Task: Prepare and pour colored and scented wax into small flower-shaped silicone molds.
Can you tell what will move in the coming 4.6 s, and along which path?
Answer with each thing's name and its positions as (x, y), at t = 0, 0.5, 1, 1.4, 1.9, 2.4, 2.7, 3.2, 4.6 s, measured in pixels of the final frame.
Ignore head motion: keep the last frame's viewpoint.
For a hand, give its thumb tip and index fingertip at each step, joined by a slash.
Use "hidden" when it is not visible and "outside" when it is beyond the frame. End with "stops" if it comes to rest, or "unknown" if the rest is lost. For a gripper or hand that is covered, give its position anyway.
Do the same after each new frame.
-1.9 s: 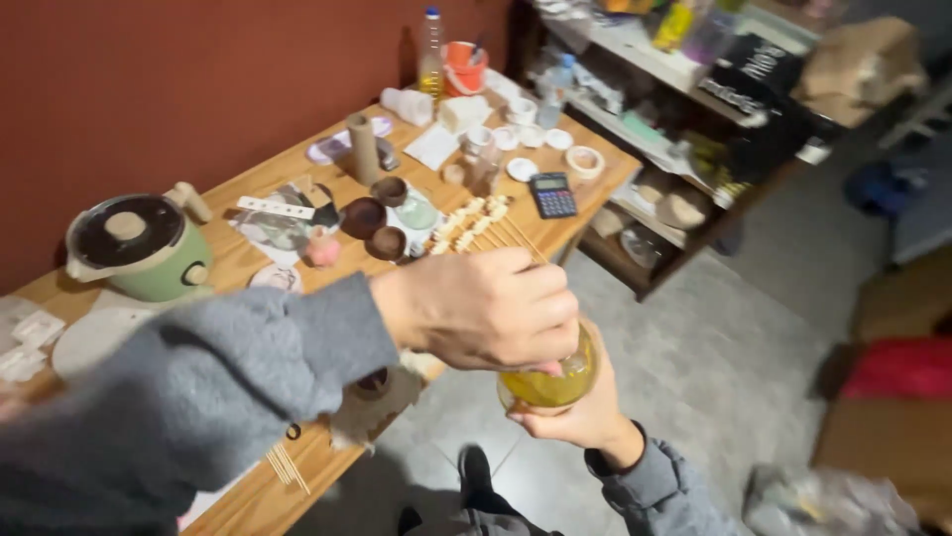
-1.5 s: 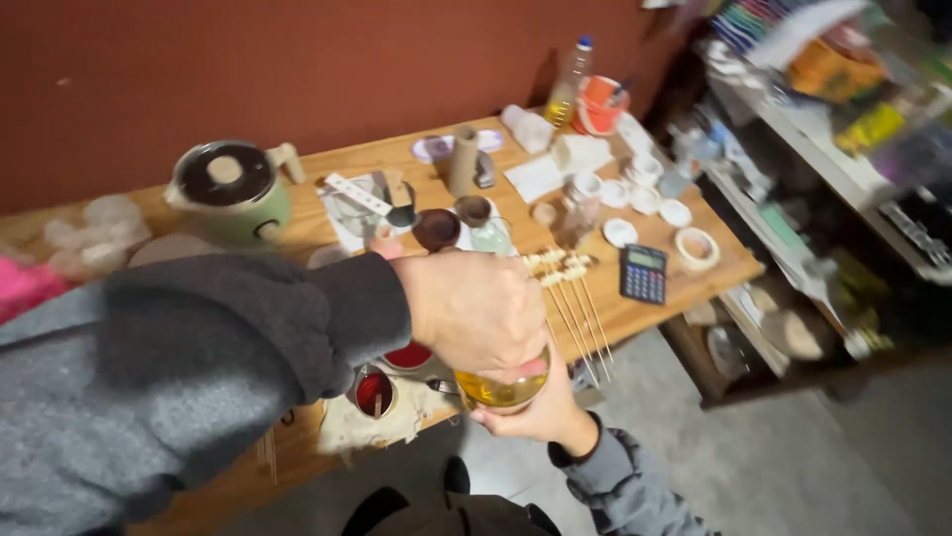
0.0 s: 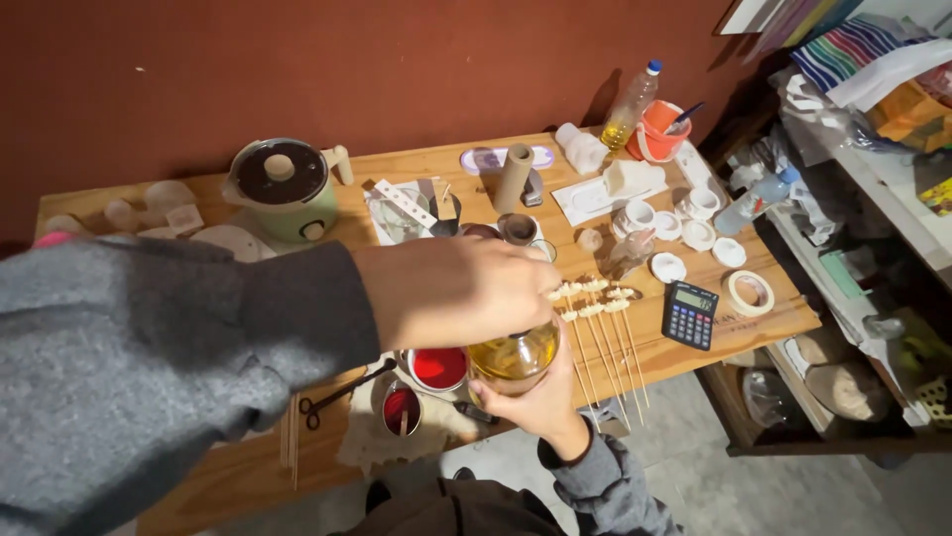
clear bottle of yellow oil: (513, 357) (517, 375) (529, 390) (539, 402) (513, 397) (514, 398) (521, 397) (524, 393) (462, 263)
small black bottle cap: hidden hidden hidden hidden hidden (352, 378) (354, 382) (356, 382) (421, 325)
left hand: (533, 335)/(525, 314) (490, 341)/(505, 338) (480, 343)/(498, 329) (512, 338)/(497, 318) (413, 256)/(428, 295) (317, 334)/(325, 380) (315, 344)/(325, 384) (319, 342)/(324, 382) (413, 316)/(403, 290)
right hand: (462, 390)/(522, 308) (478, 398)/(523, 317) (472, 404)/(521, 329) (474, 406)/(530, 341) (459, 406)/(507, 350) (460, 410)/(500, 352) (466, 409)/(503, 355) (463, 404)/(504, 349) (422, 267)/(449, 215)

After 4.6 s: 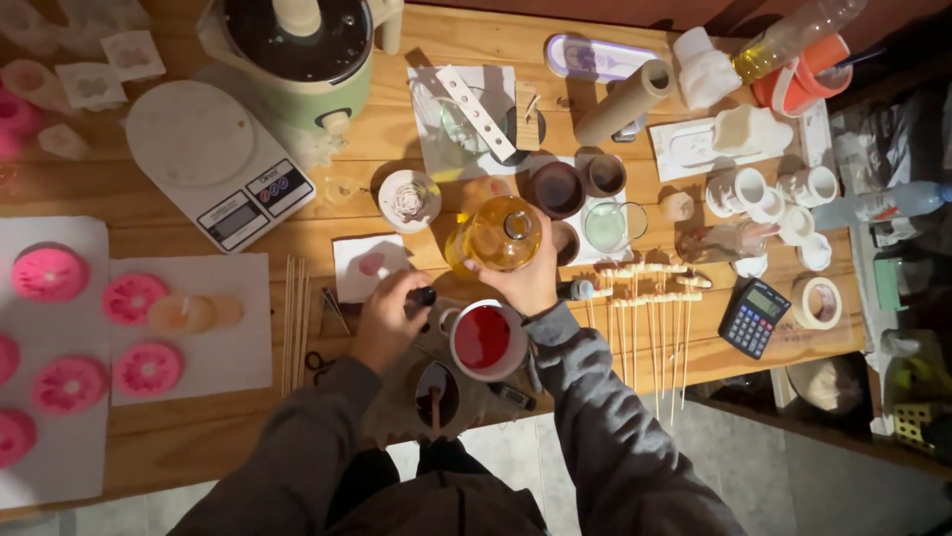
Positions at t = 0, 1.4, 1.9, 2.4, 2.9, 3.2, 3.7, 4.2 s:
clear bottle of yellow oil: (497, 237) (455, 240) stops
small black bottle cap: (425, 296) (397, 290) stops
white enamel mug of red wax: (486, 339) (486, 339) (458, 351) stops
wooden stirring stick: (436, 409) (404, 444) (474, 359) (471, 356) (469, 381) (469, 383) (453, 364) (475, 368)
left hand: (430, 310)/(427, 279) (370, 364)/(374, 353) (427, 332)/(417, 339) (428, 331)/(421, 334) stops
right hand: (464, 266)/(521, 205) (396, 482)/(405, 484) (485, 383)/(486, 379) (468, 380)/(472, 376) (467, 390)/(471, 395) (466, 391)/(470, 391) (450, 387)/(456, 392) (463, 387)/(468, 390)

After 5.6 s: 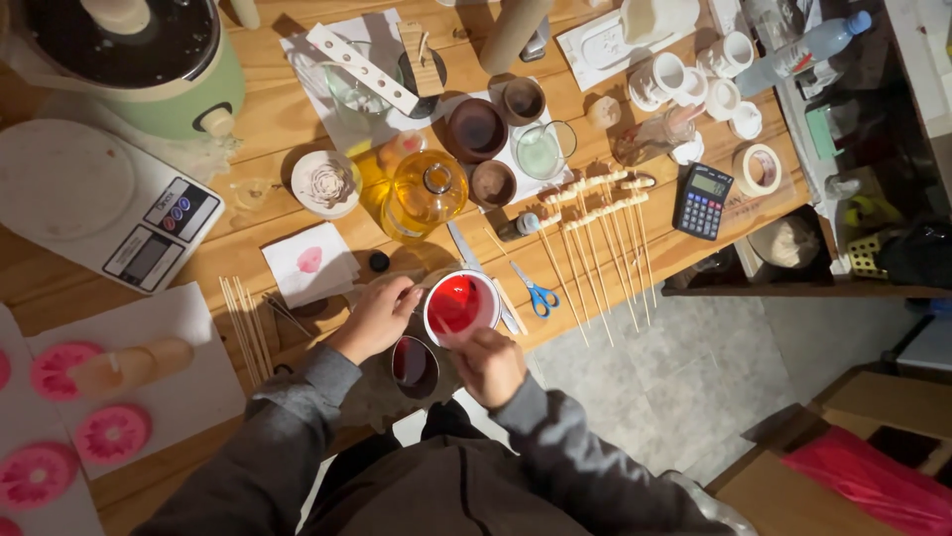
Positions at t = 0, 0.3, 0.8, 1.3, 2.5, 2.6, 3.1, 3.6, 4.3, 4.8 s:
wooden stirring stick: (448, 332) (446, 330) (466, 303) (475, 324) (452, 334) (478, 318) (459, 336) (448, 317) (471, 332) (451, 305)
right hand: (455, 348)/(466, 354) (451, 346)/(461, 352) (465, 332)/(471, 334) (467, 339)/(472, 342) (459, 341)/(466, 347) (470, 334)/(476, 338) (459, 345)/(465, 348) (453, 341)/(458, 343) (467, 342)/(470, 345) (455, 331)/(455, 327)

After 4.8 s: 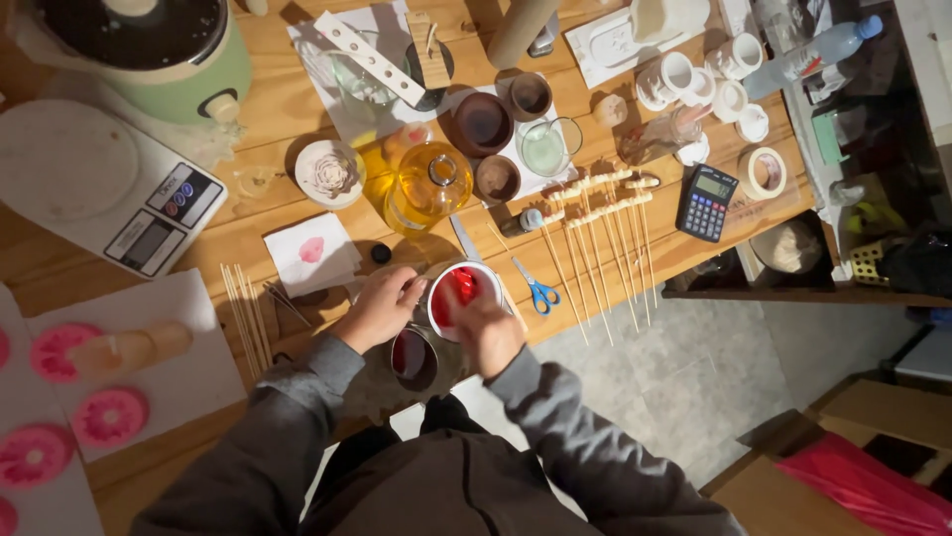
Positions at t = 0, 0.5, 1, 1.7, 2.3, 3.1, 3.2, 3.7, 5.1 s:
wooden stirring stick: (454, 301) (477, 319) (449, 322) (467, 336) (486, 280) (475, 299) (447, 301) (459, 316) (470, 326)
right hand: (458, 327)/(458, 323) (470, 337)/(477, 336) (457, 341)/(462, 345) (469, 339)/(469, 340) (499, 296)/(498, 293) (469, 320)/(474, 321) (453, 325)/(460, 330) (458, 331)/(468, 339) (468, 341)/(476, 350)

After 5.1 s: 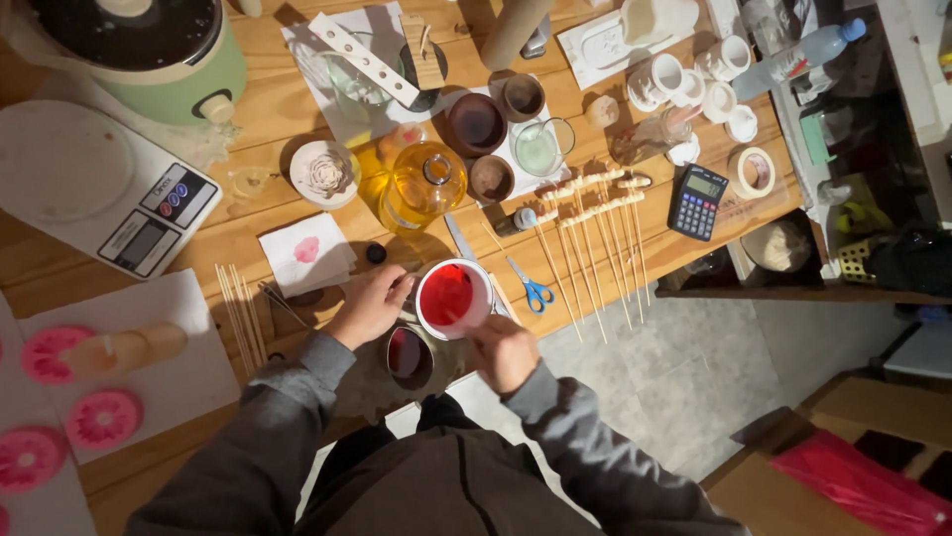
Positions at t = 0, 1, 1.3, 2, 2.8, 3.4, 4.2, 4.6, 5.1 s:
white enamel mug of red wax: (452, 298) (467, 330) (450, 333) (440, 327) (442, 333) (439, 331) stops
wooden stirring stick: (470, 323) (457, 372) (486, 336) (458, 358) (444, 364) (461, 358) (454, 352) (466, 326) (460, 328)
left hand: (413, 284)/(408, 289) (409, 341)/(407, 342) (384, 343)/(398, 352) (379, 345)/(386, 354) (381, 350)/(387, 354) (382, 346)/(385, 351) (381, 343)/(383, 346) (382, 344)/(385, 349) (377, 352)/(385, 356)
right hand: (468, 338)/(477, 347) (470, 389)/(474, 393) (485, 361)/(491, 367) (447, 379)/(458, 390) (455, 378)/(460, 381) (455, 372)/(463, 374) (449, 369)/(457, 373) (469, 350)/(474, 355) (464, 352)/(475, 355)

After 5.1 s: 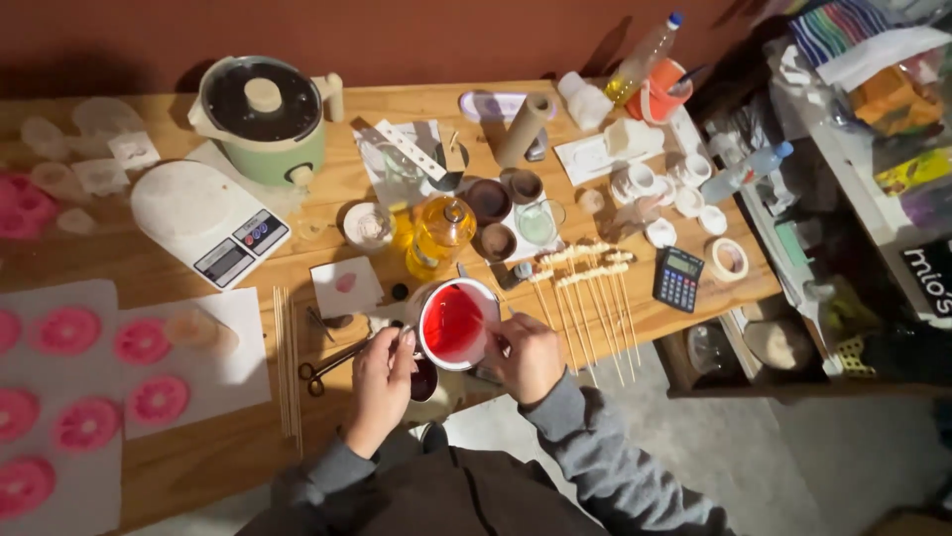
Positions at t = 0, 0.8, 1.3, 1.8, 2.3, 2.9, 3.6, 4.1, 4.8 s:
white enamel mug of red wax: (457, 322) (464, 315) (466, 317) (474, 316) (479, 317) (476, 315) (469, 320) stops
wooden stirring stick: (479, 319) (487, 340) (493, 335) (508, 329) (507, 322) (484, 353) (486, 322) (469, 343) (465, 315)
left hand: (412, 336)/(417, 345) (424, 333)/(420, 342) (436, 331)/(429, 341) (439, 334)/(437, 344) (438, 328)/(444, 346) (432, 327)/(439, 346) (425, 329)/(433, 347) stops
right hand: (483, 339)/(491, 342) (503, 341)/(500, 344) (514, 339)/(513, 340) (510, 332)/(512, 330) (508, 328)/(510, 325) (493, 343)/(496, 352) (492, 333)/(494, 336) (487, 342)/(489, 346) (477, 337)/(479, 338)

